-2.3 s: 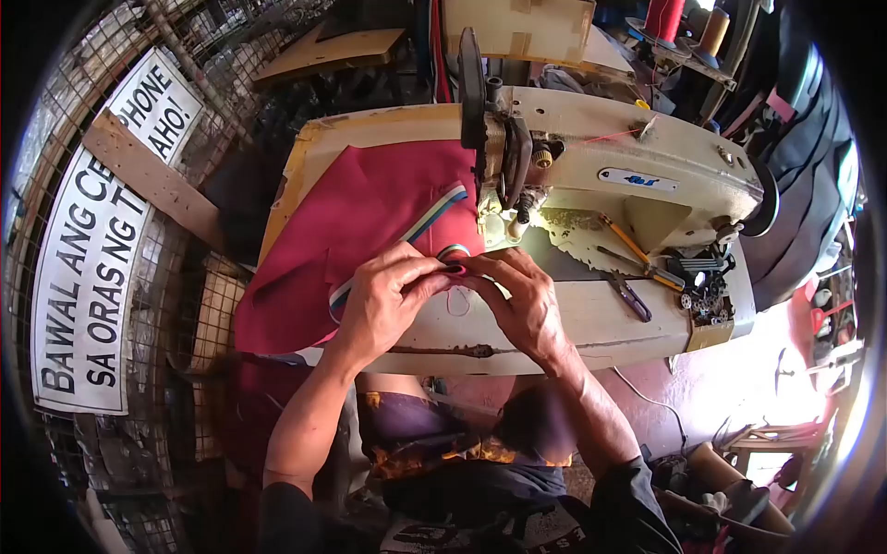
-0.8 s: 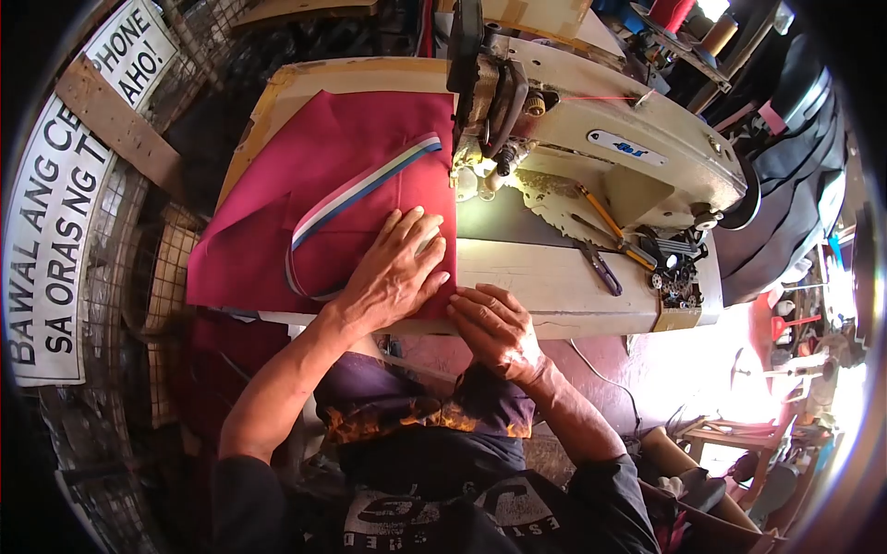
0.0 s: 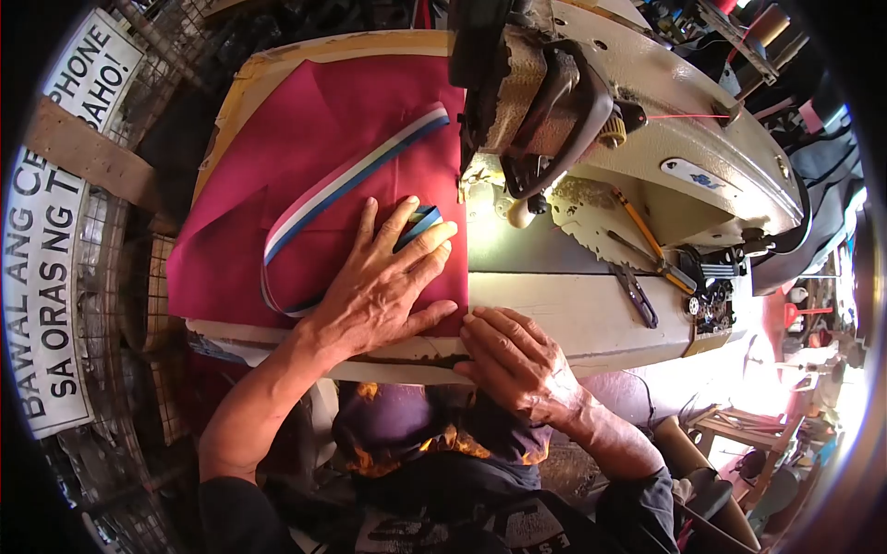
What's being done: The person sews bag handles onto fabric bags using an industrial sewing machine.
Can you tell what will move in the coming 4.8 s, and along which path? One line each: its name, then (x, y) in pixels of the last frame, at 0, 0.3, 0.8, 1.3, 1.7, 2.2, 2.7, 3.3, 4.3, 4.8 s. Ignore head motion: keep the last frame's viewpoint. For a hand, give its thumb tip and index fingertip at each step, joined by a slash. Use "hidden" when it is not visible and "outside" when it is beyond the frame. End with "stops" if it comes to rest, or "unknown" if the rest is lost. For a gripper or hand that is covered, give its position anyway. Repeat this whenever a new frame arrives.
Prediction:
maroon fabric bag panel with pocket and striped handle: (326, 187) (330, 173) (332, 143) (334, 118) (336, 114) (322, 123) (306, 123) (188, 182) stops
maroon fabric bag panel with striped handle: hidden hidden hidden hidden hidden hidden hidden (212, 514) (177, 509) hidden
left hand: (449, 305)/(441, 247) (449, 272)/(442, 212) (443, 221)/(441, 170) (447, 180)/(446, 128) (446, 180)/(456, 125) (448, 195)/(454, 134) (434, 145)/(435, 88) (178, 472)/(170, 463) (180, 544)/(169, 536) unknown
right hand: (466, 370)/(470, 334) (462, 344)/(470, 299) (467, 299)/(471, 250) (604, 293)/(625, 254) (690, 288)/(708, 264) (690, 288)/(696, 269) (687, 297)/(697, 275) (525, 280)/(524, 259) (532, 284)/(528, 261) (482, 362)/(481, 337)

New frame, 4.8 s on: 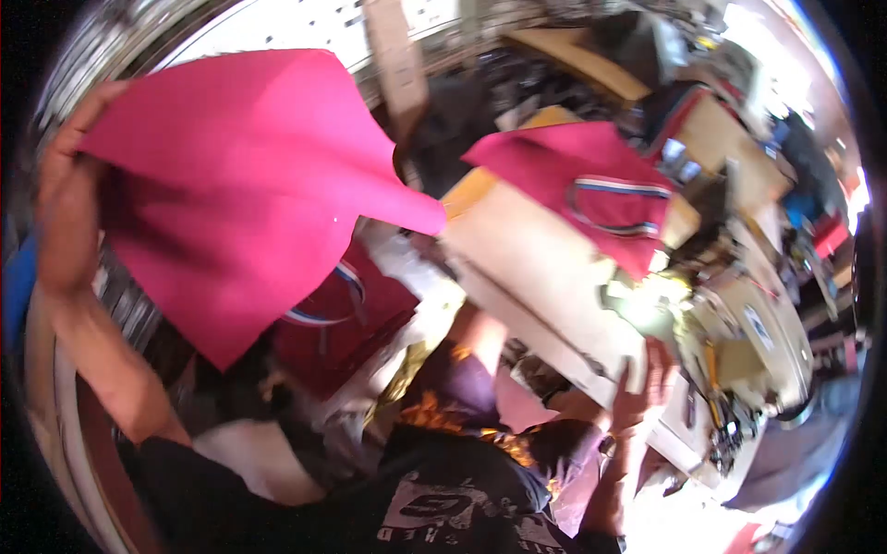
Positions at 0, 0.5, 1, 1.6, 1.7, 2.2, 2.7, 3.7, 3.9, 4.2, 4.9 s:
maroon fabric bag panel with striped handle: (243, 187) (551, 201) (561, 236) (551, 225) (546, 223) (544, 223) (546, 219) (541, 216) (540, 215) (542, 208) (544, 202)
left hand: (115, 130)/(144, 93) (507, 89)/(497, 75) (489, 249)/(503, 222) (442, 265)/(470, 245) (454, 268)/(480, 247) (473, 268)/(491, 253) (489, 253)/(490, 239) (421, 232)/(431, 218) (425, 231)/(432, 216) (433, 224)/(432, 214) (440, 242)/(450, 220)
right hand: (631, 363)/(648, 342) (572, 320)/(599, 280) (576, 360)/(609, 324) (504, 307)/(511, 278) (502, 301)/(507, 274) (512, 289)/(513, 268) (510, 282)/(507, 253) (479, 303)/(471, 281) (477, 304)/(471, 282) (465, 296)/(476, 267) (453, 284)/(471, 247)

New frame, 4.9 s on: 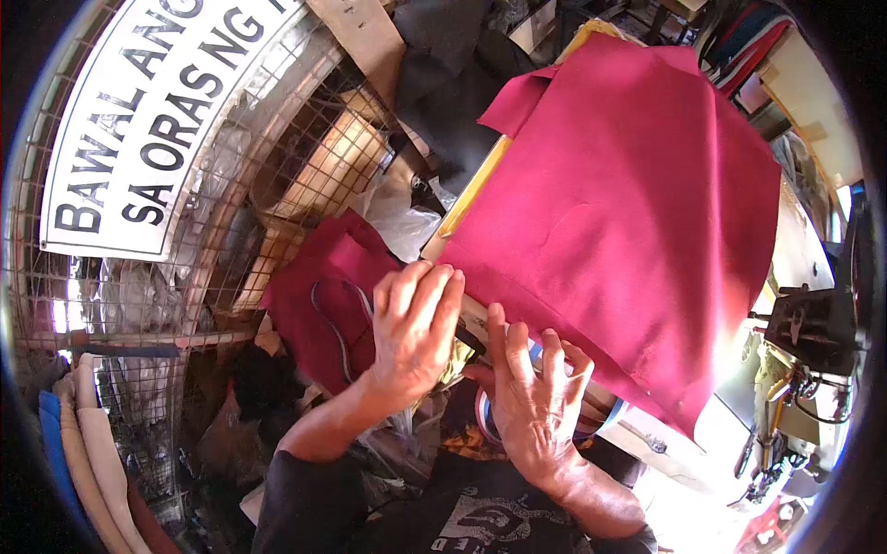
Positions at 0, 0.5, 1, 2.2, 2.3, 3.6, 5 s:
maroon fabric bag panel with striped handle: (621, 222) (618, 234) (651, 256) (629, 289) (630, 288) (647, 277) (672, 287)
left hand: (450, 309)/(461, 276) (439, 331)/(446, 284) (478, 371)/(520, 328) (533, 388)/(527, 341) (533, 389)/(529, 341) (556, 411)/(588, 369) (573, 438)/(628, 408)
right hand: (478, 367)/(501, 315) (506, 369)/(509, 322) (504, 383)/(514, 332) (641, 436)/(648, 421) (641, 436)/(649, 419) (590, 435)/(621, 400) (681, 454)/(725, 434)

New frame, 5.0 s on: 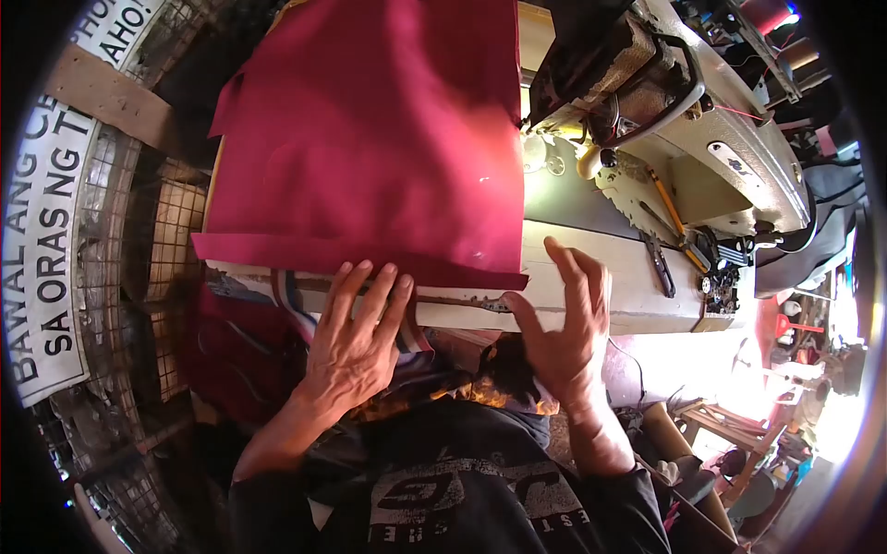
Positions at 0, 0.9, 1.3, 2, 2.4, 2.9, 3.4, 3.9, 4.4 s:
maroon fabric bag panel with striped handle: (377, 150) (391, 175) (388, 169) (378, 158) (350, 154) (332, 160) (309, 199) (241, 297) (393, 293)
left hand: (388, 339)/(405, 279) (409, 334)/(416, 286) (407, 330)/(423, 285) (416, 335)/(412, 276) (397, 329)/(392, 272) (256, 303)/(258, 273) (167, 306)/(165, 290) (514, 47)/(504, 31) (510, 193)/(515, 175)
right hand: (513, 297)/(547, 245) (508, 325)/(510, 302) (503, 294)/(519, 289) (443, 334)/(429, 279) (426, 329)/(421, 279) (456, 319)/(439, 301) (422, 385)/(397, 370) (451, 409)/(461, 393) (477, 410)/(482, 397)

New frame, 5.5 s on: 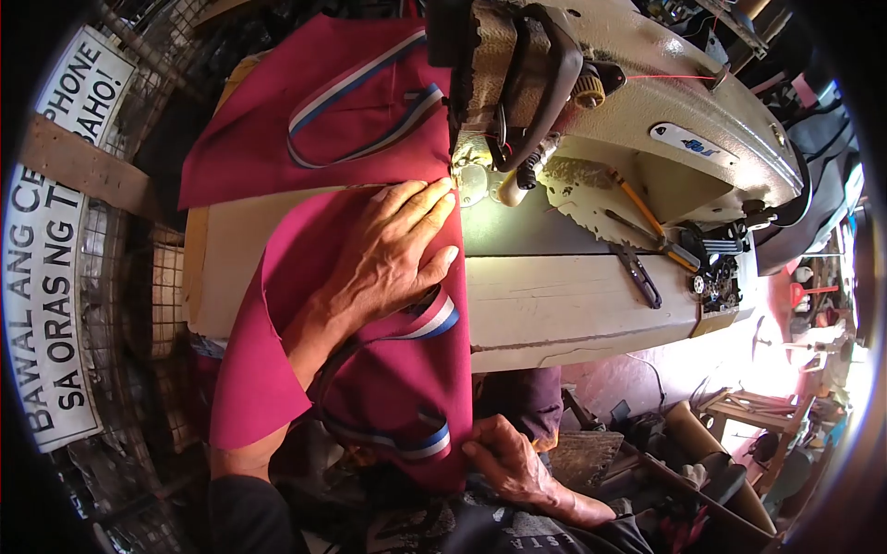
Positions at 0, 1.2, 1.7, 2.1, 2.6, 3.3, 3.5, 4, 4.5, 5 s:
maroon fabric bag panel with pocket and striped handle: (330, 115) (330, 115) (330, 115) (330, 115) (330, 115) (289, 99) (287, 99) (288, 100) (284, 98) (257, 4)
maroon fabric bag panel with striped handle: (353, 332) (346, 303) (345, 309) (345, 295) (348, 292) (326, 261) stops
dark-handled thread snips: (639, 277) (639, 277) (639, 277) (639, 277) (639, 281) (567, 200) (546, 180) (498, 138) (488, 134) hidden
left hand: (449, 250)/(448, 197) (448, 253)/(446, 200) (449, 253)/(445, 200) (444, 215)/(440, 166) (441, 197)/(438, 151) (420, 108)/(434, 84) (421, 107)/(433, 83) (415, 111)/(430, 83) (417, 109)/(430, 80) (201, 1)/(208, 11)
right hand: (465, 448)/(467, 436) (692, 271)/(704, 248) (689, 269)/(716, 245) (688, 269)/(715, 245) (633, 293)/(640, 268) (545, 147)/(537, 127) (551, 146)/(543, 126) (547, 148)/(540, 125) (546, 153)/(540, 128) (605, 270)/(613, 242)

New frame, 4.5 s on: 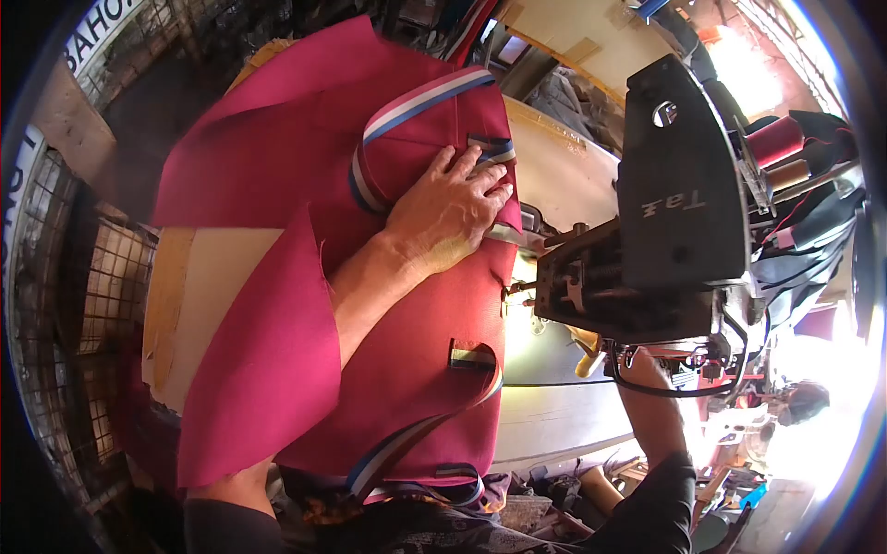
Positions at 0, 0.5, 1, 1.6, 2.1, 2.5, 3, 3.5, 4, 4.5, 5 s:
maroon fabric bag panel with pocket and striped handle: (342, 138) outside (74, 236) (39, 390) (180, 447) outside stops
maroon fabric bag panel with striped handle: (371, 371) (371, 371) (371, 371) (371, 371) (371, 371) (371, 371) (347, 387) (362, 471) (269, 485) (293, 490) (317, 486)
dark-handled thread snips: (518, 238) hidden hidden hidden hidden (606, 408) (606, 408) (606, 408) (606, 408) (606, 408) hidden
left hand: (484, 211)/(505, 181) outside unknown
right hand: (571, 278)/(574, 253) (598, 397)/(611, 376) unknown

